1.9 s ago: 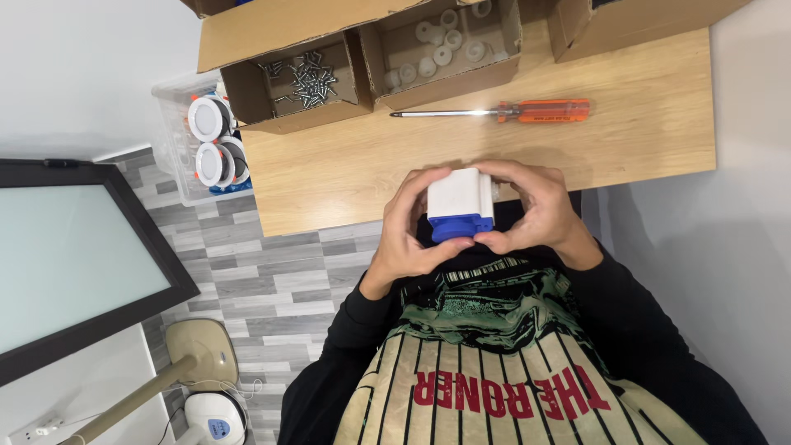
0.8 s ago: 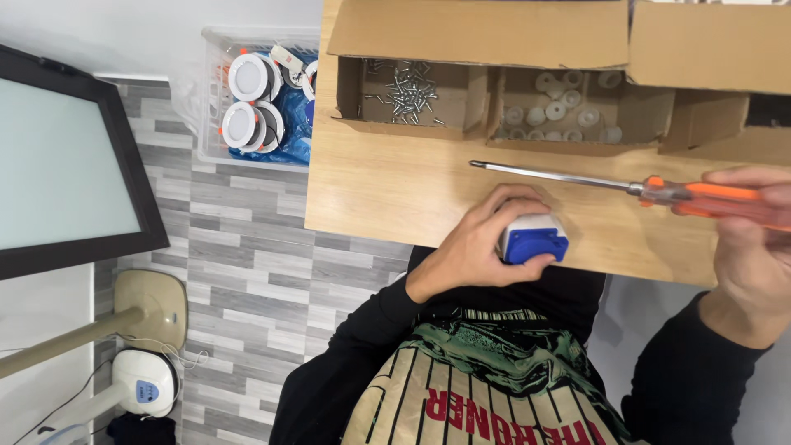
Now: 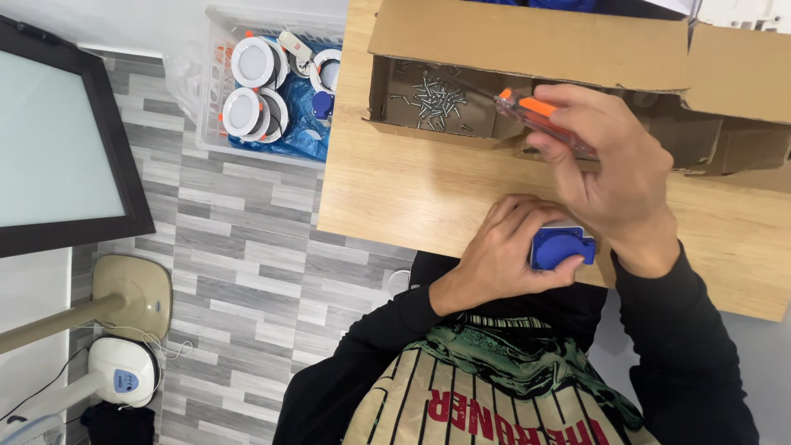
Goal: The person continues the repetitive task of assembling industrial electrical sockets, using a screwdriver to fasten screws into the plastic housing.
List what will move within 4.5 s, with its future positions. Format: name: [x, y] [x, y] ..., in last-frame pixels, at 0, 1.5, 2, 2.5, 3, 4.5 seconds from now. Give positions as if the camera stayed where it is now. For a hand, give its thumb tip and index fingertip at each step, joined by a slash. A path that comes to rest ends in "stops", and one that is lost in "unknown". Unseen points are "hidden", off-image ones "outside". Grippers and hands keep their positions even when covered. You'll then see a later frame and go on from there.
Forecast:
orange-handled screwdriver: [507, 103] [688, 284] [705, 283] [693, 278] [676, 283] [764, 239]
small silver screw: hidden [521, 225] [516, 224] [523, 227] [526, 232] [588, 230]
left hand: [581, 261]/[565, 220] [524, 230]/[526, 217] [511, 231]/[513, 220] [516, 234]/[518, 225] [524, 236]/[524, 229] [573, 267]/[577, 228]
right hand: [539, 131]/[551, 112] [783, 329]/outside outside outside [770, 325]/[786, 299] outside

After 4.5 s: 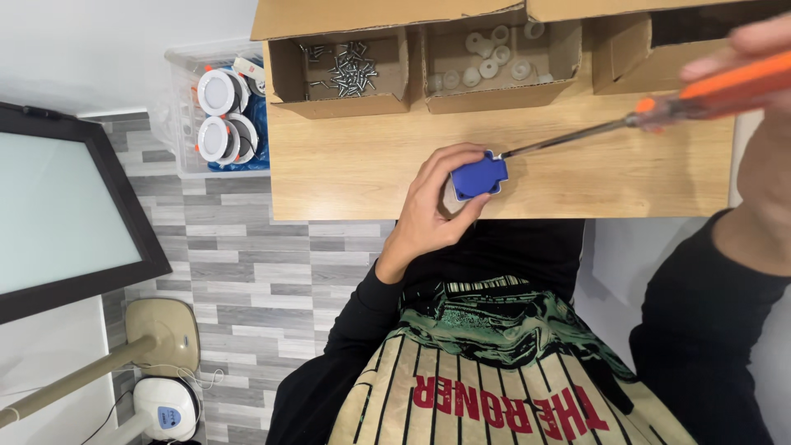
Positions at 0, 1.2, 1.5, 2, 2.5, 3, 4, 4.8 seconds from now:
orange-handled screwdriver: [640, 117] [522, 98] [515, 97] [525, 113] [533, 133] [526, 127] [528, 133] [532, 135]
right hand: outside/[730, 30] [464, 91]/[501, 9] [485, 116]/[483, 19] [469, 106]/[493, 36] [555, 143]/[500, 94] [450, 147]/[500, 74] [462, 160]/[495, 77] [461, 160]/[494, 80]

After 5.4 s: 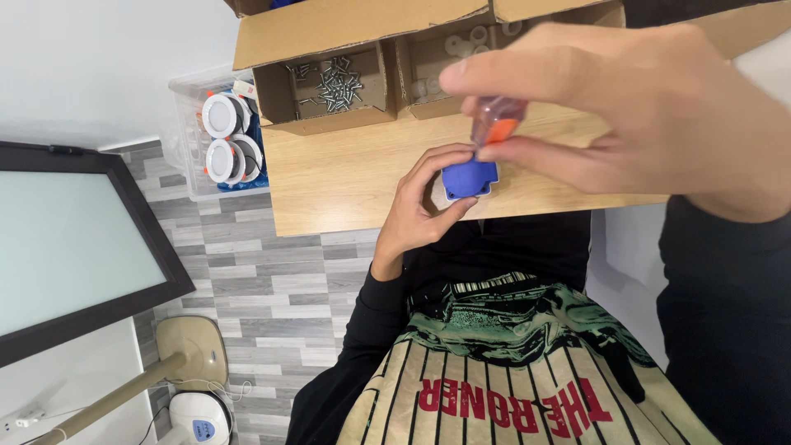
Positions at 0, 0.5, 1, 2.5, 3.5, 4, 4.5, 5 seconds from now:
orange-handled screwdriver: [492, 132] [488, 134] [484, 133] [497, 142] [378, 71] [420, 96] [538, 232] [571, 239]
small silver screw: hidden hidden hidden hidden hidden [310, 97] [383, 217] [406, 227]
left hand: [477, 197]/[470, 157] [478, 198]/[471, 157] [478, 198]/[471, 158] [474, 204]/[466, 156] [462, 208]/[452, 160] [458, 214]/[447, 158] [407, 218]/[387, 185] [408, 232]/[409, 220]
right hand: [479, 150]/[459, 87] [480, 152]/[445, 99] [460, 150]/[447, 94] [496, 172]/[531, 133] [397, 84]/[436, 70] [464, 97]/[531, 87] [600, 250]/[685, 240] [640, 254]/[704, 240]

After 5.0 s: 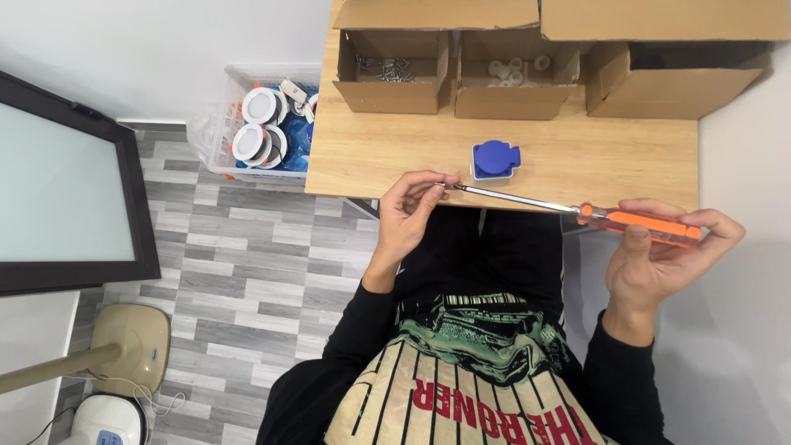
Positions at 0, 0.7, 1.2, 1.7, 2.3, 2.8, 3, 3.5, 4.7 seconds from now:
orange-handled screwdriver: [581, 213] [599, 225] [651, 198] [605, 128] [561, 125] [567, 124] [565, 104] [551, 131] [550, 127]
small silver screw: [441, 185] [469, 210] [493, 229] [506, 159] [513, 136] [525, 133] [532, 112] [529, 139] hidden
left hand: [442, 190]/[445, 179] [461, 213]/[467, 209] [472, 206]/[483, 176] [486, 181]/[499, 129] [500, 189]/[507, 141] [512, 192]/[511, 141] stops
right hand: [639, 221]/[687, 220] [661, 226]/[697, 226] [747, 177]/[701, 170] [659, 104]/[643, 102] [589, 137]/[582, 100] [527, 121]/[599, 109] [589, 128]/[579, 69] [542, 145]/[570, 101] [524, 125]/[568, 92]

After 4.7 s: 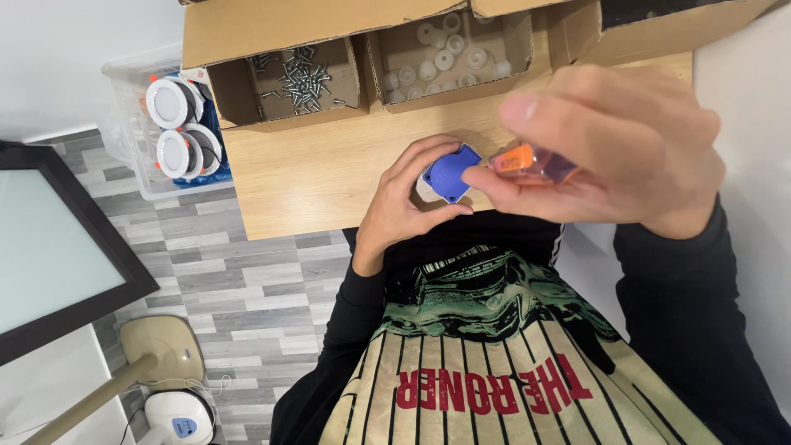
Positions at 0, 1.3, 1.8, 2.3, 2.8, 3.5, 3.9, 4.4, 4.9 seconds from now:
orange-handled screwdriver: [497, 164] [499, 174] [514, 210] [499, 175] [516, 204] [499, 179] [525, 203] [525, 177] [534, 210]
right hand: [465, 164]/[512, 115] [542, 184]/[477, 198] [486, 201]/[501, 214] [459, 238]/[601, 175] [465, 189]/[490, 167] [460, 210]/[417, 189] [550, 224]/[487, 204] [438, 244]/[493, 184] [574, 202]/[502, 200]

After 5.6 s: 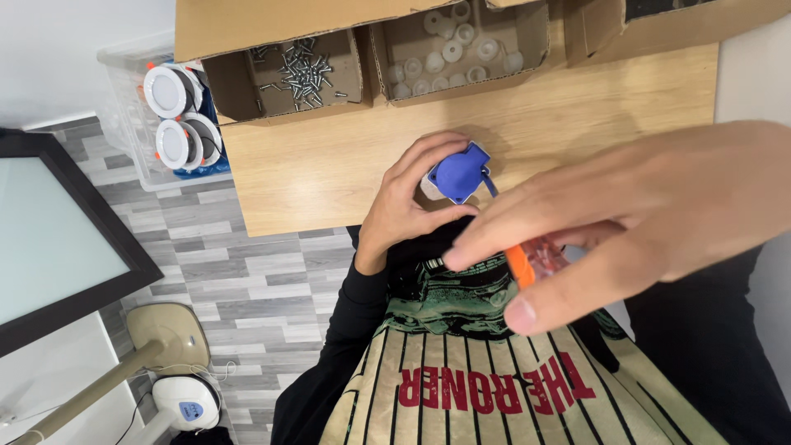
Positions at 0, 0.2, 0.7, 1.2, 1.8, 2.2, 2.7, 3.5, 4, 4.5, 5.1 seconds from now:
orange-handled screwdriver: [517, 242] [524, 207] [502, 211] [515, 177] [375, 56] [355, 66] [378, 60] [477, 81] [553, 110] [591, 122] [598, 128]
left hand: [478, 216]/[467, 144] [477, 210]/[465, 145] [479, 218]/[460, 145] [480, 218]/[463, 149] [475, 216]/[452, 148] [474, 219]/[454, 149] [475, 225]/[455, 151] [371, 170]/[362, 143] [307, 60]/[305, 82] [301, 78]/[319, 72] [293, 104]/[288, 105]
right hand: [532, 319]/[452, 264] [515, 264]/[479, 238] [526, 240]/[498, 222] [420, 189]/[426, 103] [413, 69]/[417, 44] [387, 77]/[395, 47] [427, 71]/[450, 31] [551, 92]/[606, 67] [633, 118]/[680, 102] [670, 121]/[689, 112] [659, 125]/[650, 117]

